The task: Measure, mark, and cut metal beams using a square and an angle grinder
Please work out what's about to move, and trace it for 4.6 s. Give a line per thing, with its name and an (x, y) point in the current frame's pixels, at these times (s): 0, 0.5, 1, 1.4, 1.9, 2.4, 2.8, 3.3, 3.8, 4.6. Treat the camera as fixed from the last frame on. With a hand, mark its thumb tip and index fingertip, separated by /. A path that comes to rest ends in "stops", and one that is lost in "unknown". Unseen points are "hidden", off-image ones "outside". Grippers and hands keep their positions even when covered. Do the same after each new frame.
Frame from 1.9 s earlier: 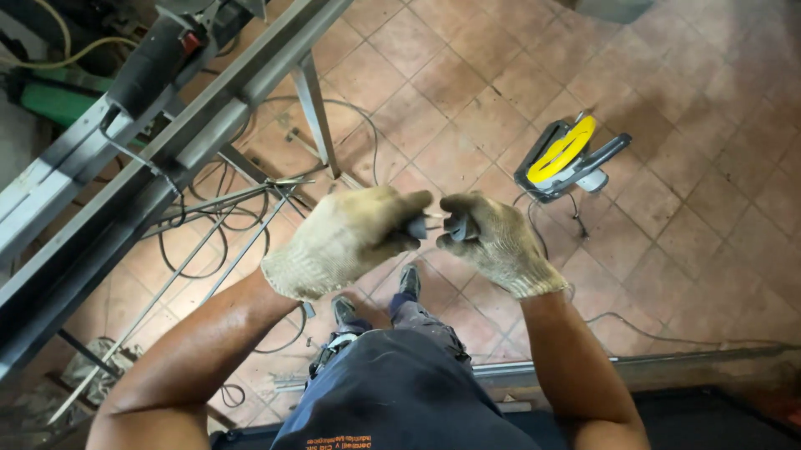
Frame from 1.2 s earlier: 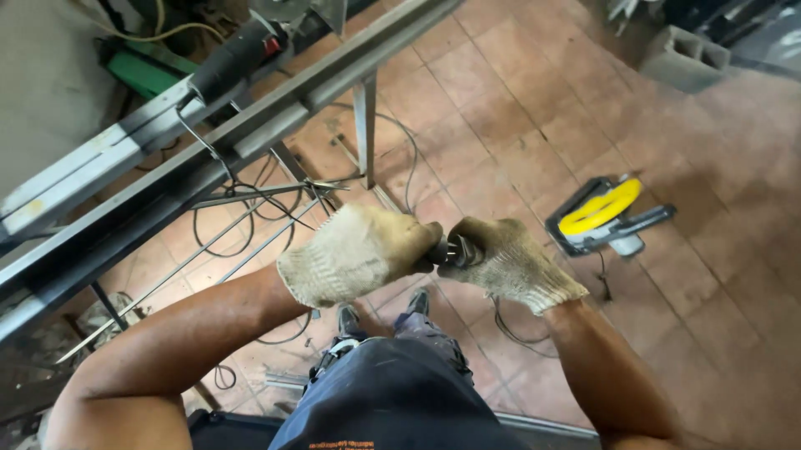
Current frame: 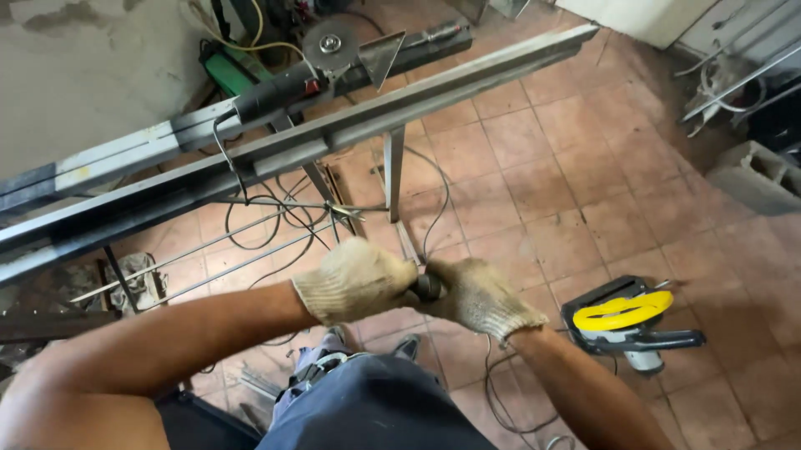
angle grinder: (294, 80) (310, 82) (348, 73) (586, 120) (669, 70) (690, 23) (682, 3) outside stops
black power plug: (418, 286) (425, 238) hidden hidden hidden hidden hidden hidden hidden hidden
extension cord socket: (432, 288) (439, 248) hidden hidden hidden hidden hidden hidden hidden hidden
left hand: (421, 288)/(415, 263) (317, 102)/(311, 87) (344, 90)/(337, 69) (595, 133)/(580, 116) (737, 75)/(684, 90) (601, 46)/(597, 32) (582, 29)/(566, 21) (576, 34)/(564, 31) stops
right hand: (419, 310)/(427, 279) (423, 254)/(432, 227) (435, 170)/(463, 138) (597, 89)/(596, 80) (694, 53)/(666, 49) outside outside outside outside outside

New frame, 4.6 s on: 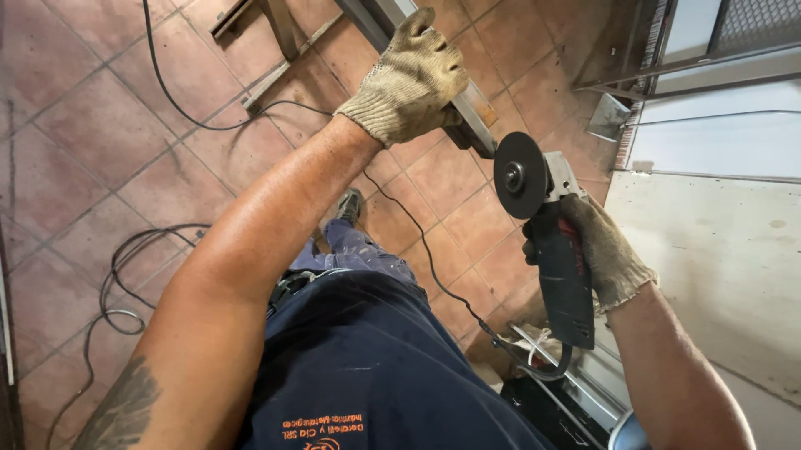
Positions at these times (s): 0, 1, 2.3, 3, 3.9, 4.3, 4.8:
angle grinder: (554, 238) (553, 236) (546, 240) (547, 238) (542, 238) stops
left hand: (463, 110)/(448, 87) (475, 132)/(449, 88) (445, 79)/(443, 91) (444, 79)/(445, 88) (446, 72)/(443, 87) stops

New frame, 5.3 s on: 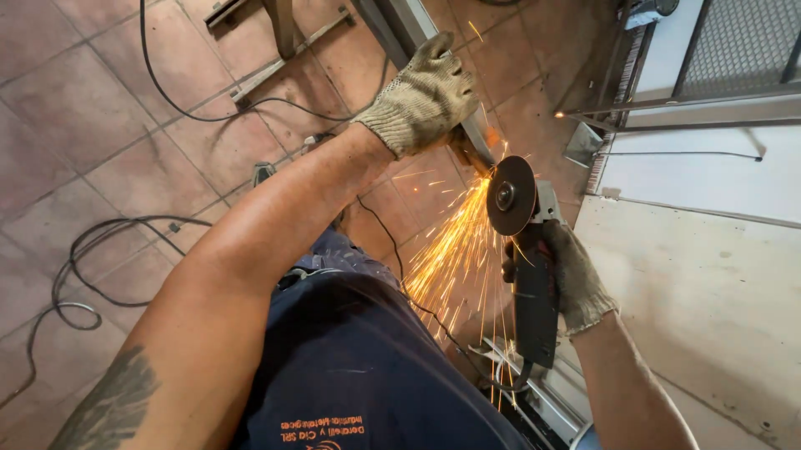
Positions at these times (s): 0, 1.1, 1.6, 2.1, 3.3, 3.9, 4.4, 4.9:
angle grinder: (531, 255) (533, 252) (532, 251) (535, 247) (534, 247) (545, 258) (510, 276) (477, 265)
left hand: (454, 97)/(456, 109) (457, 102)/(455, 108) (460, 89)/(454, 110) (457, 99)/(456, 109) (449, 99)/(454, 111) (493, 120)/(475, 112) (466, 133)/(481, 112) (463, 136)/(483, 116)
right hand: (549, 222)/(518, 230) (544, 220)/(522, 227) (545, 219)/(519, 228) (549, 215)/(523, 224) (548, 216)/(523, 221) (576, 237)/(530, 232) (521, 266)/(529, 249) (461, 258)/(501, 254)

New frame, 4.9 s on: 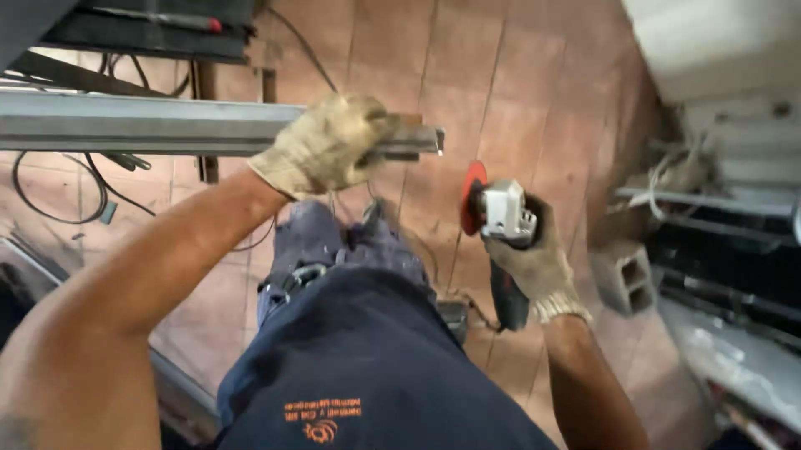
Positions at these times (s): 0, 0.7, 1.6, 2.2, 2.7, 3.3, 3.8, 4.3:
angle grinder: (504, 238) (445, 225) (481, 236) (465, 209) (459, 196) (466, 191) (466, 186) (466, 182)
left hand: (394, 157)/(393, 125) (364, 215)/(421, 161) (374, 166)/(406, 129) (392, 210)/(448, 195) (401, 207)/(439, 200) (403, 209)/(444, 195) (403, 209)/(444, 190) (417, 191)/(449, 182)
right hand: (484, 247)/(520, 204) (417, 248)/(476, 211) (450, 259)/(508, 228) (428, 228)/(491, 208) (431, 210)/(484, 203) (437, 207)/(484, 193) (439, 198)/(482, 190) (442, 195)/(484, 188)

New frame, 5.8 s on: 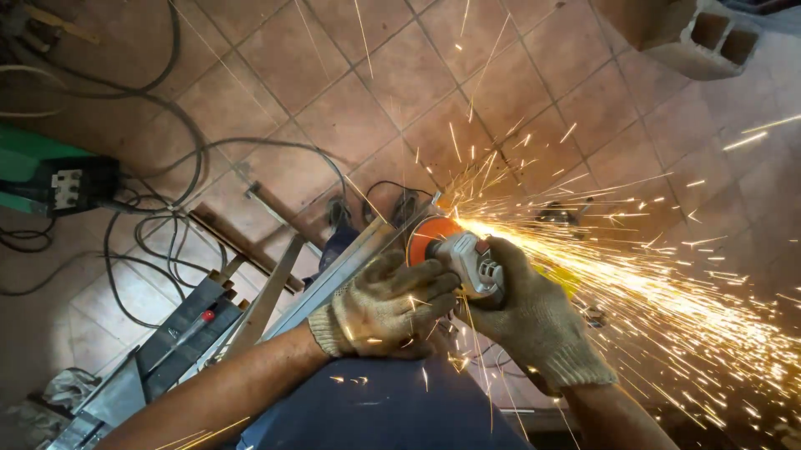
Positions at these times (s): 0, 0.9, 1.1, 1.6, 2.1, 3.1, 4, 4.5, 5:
angle grinder: (466, 262) (474, 267) (471, 268) (467, 263) (489, 280) (486, 258) (493, 257) (484, 251) (491, 253)
left hand: (435, 349)/(452, 300) (360, 313)/(374, 278) (360, 313)/(374, 277) (361, 310)/(372, 277) (363, 314)/(374, 279) (378, 303)/(368, 254) (379, 303)/(369, 252) (384, 306)/(372, 253) (380, 305)/(367, 260)
right hand: (459, 311)/(484, 247) (472, 315)/(491, 243) (467, 313)/(490, 243) (461, 308)/(484, 243) (488, 331)/(508, 253) (495, 303)/(498, 227) stops

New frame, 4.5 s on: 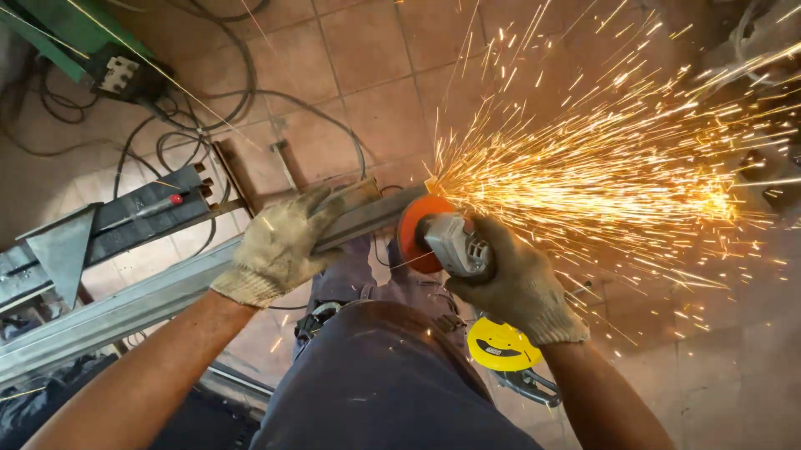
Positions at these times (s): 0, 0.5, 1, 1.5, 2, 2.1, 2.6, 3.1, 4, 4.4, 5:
angle grinder: (453, 244) (458, 247) (462, 238) (453, 241) (458, 240) (456, 242) (462, 241) (455, 235) (469, 226) (511, 225) (490, 197)
left hand: (338, 259)/(348, 205) (335, 259)/(341, 210) (339, 260)/(343, 210) (336, 259)/(343, 207) (336, 259)/(343, 209) (336, 259)/(345, 205) (336, 260)/(345, 207) (338, 260)/(346, 205) (333, 259)/(343, 209) (336, 257)/(339, 205) (357, 227)/(332, 187)
right hand: (442, 289)/(476, 224) (445, 293)/(475, 224) (449, 282)/(478, 210) (446, 289)/(472, 220) (444, 285)/(472, 215) (443, 283)/(472, 213) (447, 287)/(474, 210) (447, 282)/(474, 209) (457, 273)/(492, 201) (508, 265)/(531, 192) (514, 220)/(488, 169)

